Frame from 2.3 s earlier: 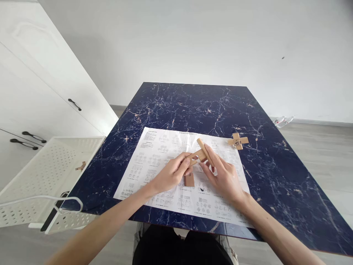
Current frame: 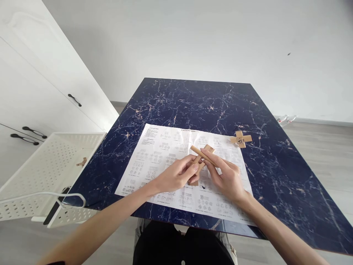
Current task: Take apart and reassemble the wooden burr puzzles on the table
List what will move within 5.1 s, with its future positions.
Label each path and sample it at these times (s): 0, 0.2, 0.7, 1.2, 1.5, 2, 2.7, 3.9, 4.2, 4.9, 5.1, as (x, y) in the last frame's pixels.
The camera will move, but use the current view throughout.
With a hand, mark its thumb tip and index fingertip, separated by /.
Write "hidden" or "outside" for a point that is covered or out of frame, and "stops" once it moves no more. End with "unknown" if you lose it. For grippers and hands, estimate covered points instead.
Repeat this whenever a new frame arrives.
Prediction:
flat wooden puzzle piece with slot: (201, 154) (201, 154) (184, 140) (182, 139) (180, 138) (189, 145) (191, 149) (206, 160) (206, 165) (209, 140) (231, 148)
flat wooden puzzle piece with cross notch: (201, 160) (201, 160) (184, 141) (182, 141) (179, 140) (192, 151) (193, 154) (201, 158) (202, 161) (212, 147) (235, 154)
flat C-shaped wooden puzzle piece: (193, 180) (193, 180) (193, 180) (198, 168) (199, 167) (210, 155) (207, 156) (199, 153) (197, 157) (217, 145) (236, 151)
left hand: (202, 166)/(203, 172) (201, 165)/(203, 171) (182, 145)/(182, 155) (180, 142)/(179, 154) (179, 141)/(181, 150) (189, 150)/(189, 161) (189, 154)/(180, 168) (196, 162)/(203, 163) (196, 164)/(203, 168) (187, 147)/(184, 158) (191, 151)/(186, 159)
right hand: (207, 162)/(200, 149) (207, 162)/(200, 149) (190, 179)/(192, 156) (198, 172)/(192, 163) (200, 167)/(198, 167) (211, 163)/(210, 154) (209, 164)/(209, 158) (207, 161)/(205, 167) (206, 166)/(206, 176) (215, 155)/(208, 162) (237, 162)/(227, 168)

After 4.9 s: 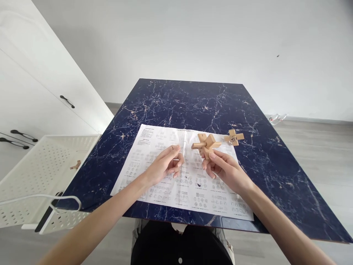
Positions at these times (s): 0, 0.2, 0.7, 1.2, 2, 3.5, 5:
flat wooden puzzle piece with slot: (203, 140) (224, 147) (238, 149) (240, 151) (240, 151) (240, 151) (223, 158)
flat wooden puzzle piece with cross notch: (206, 146) (228, 152) (242, 153) (243, 156) (243, 156) (243, 156) (225, 162)
flat C-shaped wooden puzzle piece: (210, 144) (228, 149) (243, 155) (244, 160) (244, 160) (244, 160) (227, 167)
left hand: (182, 147)/(180, 157) (186, 151)/(181, 158) (187, 154)/(183, 159) (161, 178)/(158, 183) (152, 184)/(150, 186) (152, 183)/(149, 186) (158, 184)/(156, 188)
right hand: (209, 154)/(203, 161) (230, 160)/(222, 166) (240, 160)/(236, 168) (224, 190)/(224, 199) (219, 193)/(217, 199) (218, 192)/(215, 198) (222, 175)/(219, 171)

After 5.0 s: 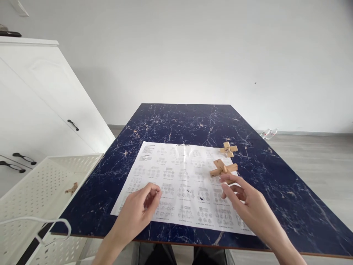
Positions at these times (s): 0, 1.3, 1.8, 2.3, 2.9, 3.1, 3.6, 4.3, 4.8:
flat wooden puzzle piece with slot: (222, 167) (182, 164) (183, 162) (184, 168) (191, 161) (191, 154) (192, 155) (188, 156) (189, 164)
flat wooden puzzle piece with cross notch: (224, 170) (188, 165) (189, 157) (190, 161) (188, 165) (184, 159) (191, 163) (187, 162) (186, 169)
flat C-shaped wooden puzzle piece: (227, 175) (183, 171) (180, 167) (184, 175) (184, 176) (188, 194) (180, 170) (188, 171) (186, 179)
left hand: (162, 196)/(160, 202) (188, 191)/(186, 156) (188, 185)/(183, 153) (192, 198)/(192, 163) (186, 178)/(200, 163) (192, 188)/(211, 184) (187, 171)/(181, 176) (185, 171)/(184, 169) (187, 178)/(191, 162)
right hand: (223, 184)/(221, 181) (194, 163)/(191, 166) (200, 156)/(198, 158) (193, 168)/(190, 170) (195, 163)/(196, 169) (199, 156)/(201, 165) (199, 157)/(200, 156) (197, 160)/(193, 159) (194, 165)/(187, 163)

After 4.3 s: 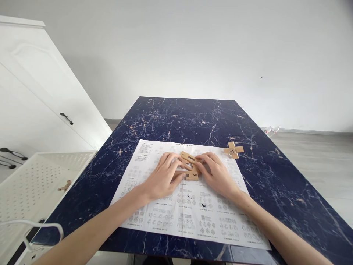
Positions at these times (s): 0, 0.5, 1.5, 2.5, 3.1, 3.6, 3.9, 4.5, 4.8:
flat wooden puzzle piece with slot: (189, 158) (190, 168) hidden (140, 147) (145, 147) stops
flat wooden puzzle piece with cross notch: (188, 166) (187, 174) (157, 157) hidden (143, 153) stops
flat C-shaped wooden puzzle piece: (189, 176) (189, 186) (156, 165) hidden (137, 160) stops
pale notched wooden block marked 1: (232, 149) (232, 149) (232, 149) (232, 149) (228, 147) (225, 146) (224, 146) (217, 150) (216, 150)
pale notched wooden block marked 2: (232, 152) (232, 152) (232, 152) (232, 152) (231, 151) (230, 151) (227, 153) (219, 155) (219, 157)
pale notched wooden block marked 3: (238, 149) (238, 149) (238, 149) (238, 149) (240, 150) (241, 150) (220, 150) (213, 153) (221, 154)
left hand: (186, 175)/(184, 172) (187, 182)/(193, 165) (157, 161)/(164, 149) (157, 156)/(160, 140) (165, 163)/(171, 160) (166, 163)/(169, 162) (166, 164)/(170, 163) stops
right hand: (199, 162)/(195, 161) (196, 168)/(188, 165) (199, 162)/(197, 162) (199, 163)/(198, 161) (215, 155)/(216, 147) (218, 154)/(222, 149) (214, 154)/(218, 149) (215, 154)/(218, 148) (209, 152)/(217, 143)

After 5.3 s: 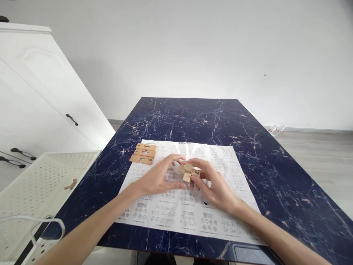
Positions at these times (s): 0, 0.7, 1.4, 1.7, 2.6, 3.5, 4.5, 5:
pale notched wooden block marked 1: (188, 176) (183, 180) (183, 184) (183, 182) (181, 181) (184, 170) (184, 181) (180, 172)
pale notched wooden block marked 2: (188, 169) (183, 168) (181, 174) (181, 173) (181, 173) (196, 173) (190, 171) (190, 171)
pale notched wooden block marked 3: (194, 173) (190, 174) (189, 180) (189, 179) (189, 179) (180, 167) (184, 174) (192, 163)
left hand: (188, 187)/(187, 159) (191, 197)/(192, 162) (185, 185)/(192, 186) (185, 185)/(194, 179) (183, 185)/(193, 179) (181, 171)/(188, 166) (191, 198)/(190, 170) (188, 184)/(183, 160)
right hand: (194, 178)/(189, 163) (191, 181)/(190, 179) (194, 181)/(184, 177) (194, 182)/(190, 176) (191, 185)/(189, 174) (193, 184)/(198, 160) (193, 177)/(190, 174) (202, 165)/(198, 166)

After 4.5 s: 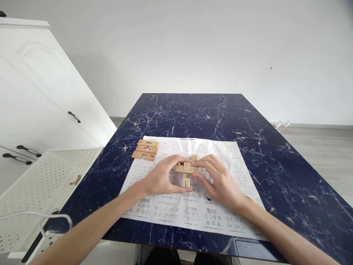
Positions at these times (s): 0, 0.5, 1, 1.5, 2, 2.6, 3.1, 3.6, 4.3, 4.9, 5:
pale notched wooden block marked 1: (186, 177) (182, 168) (182, 168) (182, 168) (176, 169) (150, 178) (133, 174) (130, 175) stops
pale notched wooden block marked 2: (194, 158) (194, 158) (194, 158) (191, 164) (181, 167) (155, 176) (137, 170) (134, 170) stops
pale notched wooden block marked 3: (186, 169) (194, 159) (201, 168) (198, 167) (186, 166) (159, 171) (139, 165) stops
left hand: (193, 194)/(192, 165) (190, 180)/(185, 156) (190, 183)/(187, 160) (191, 183)/(188, 154) (192, 182)/(187, 154) (165, 181)/(157, 160) (146, 171)/(132, 156) (157, 206)/(153, 207) (158, 209)/(154, 214) stops
right hand: (195, 172)/(192, 170) (205, 161)/(200, 161) (205, 156)/(204, 164) (201, 161)/(194, 155) (194, 173)/(182, 164) (197, 167)/(192, 164) (199, 169)/(193, 168) (223, 202)/(218, 202) (232, 207)/(226, 208) stops

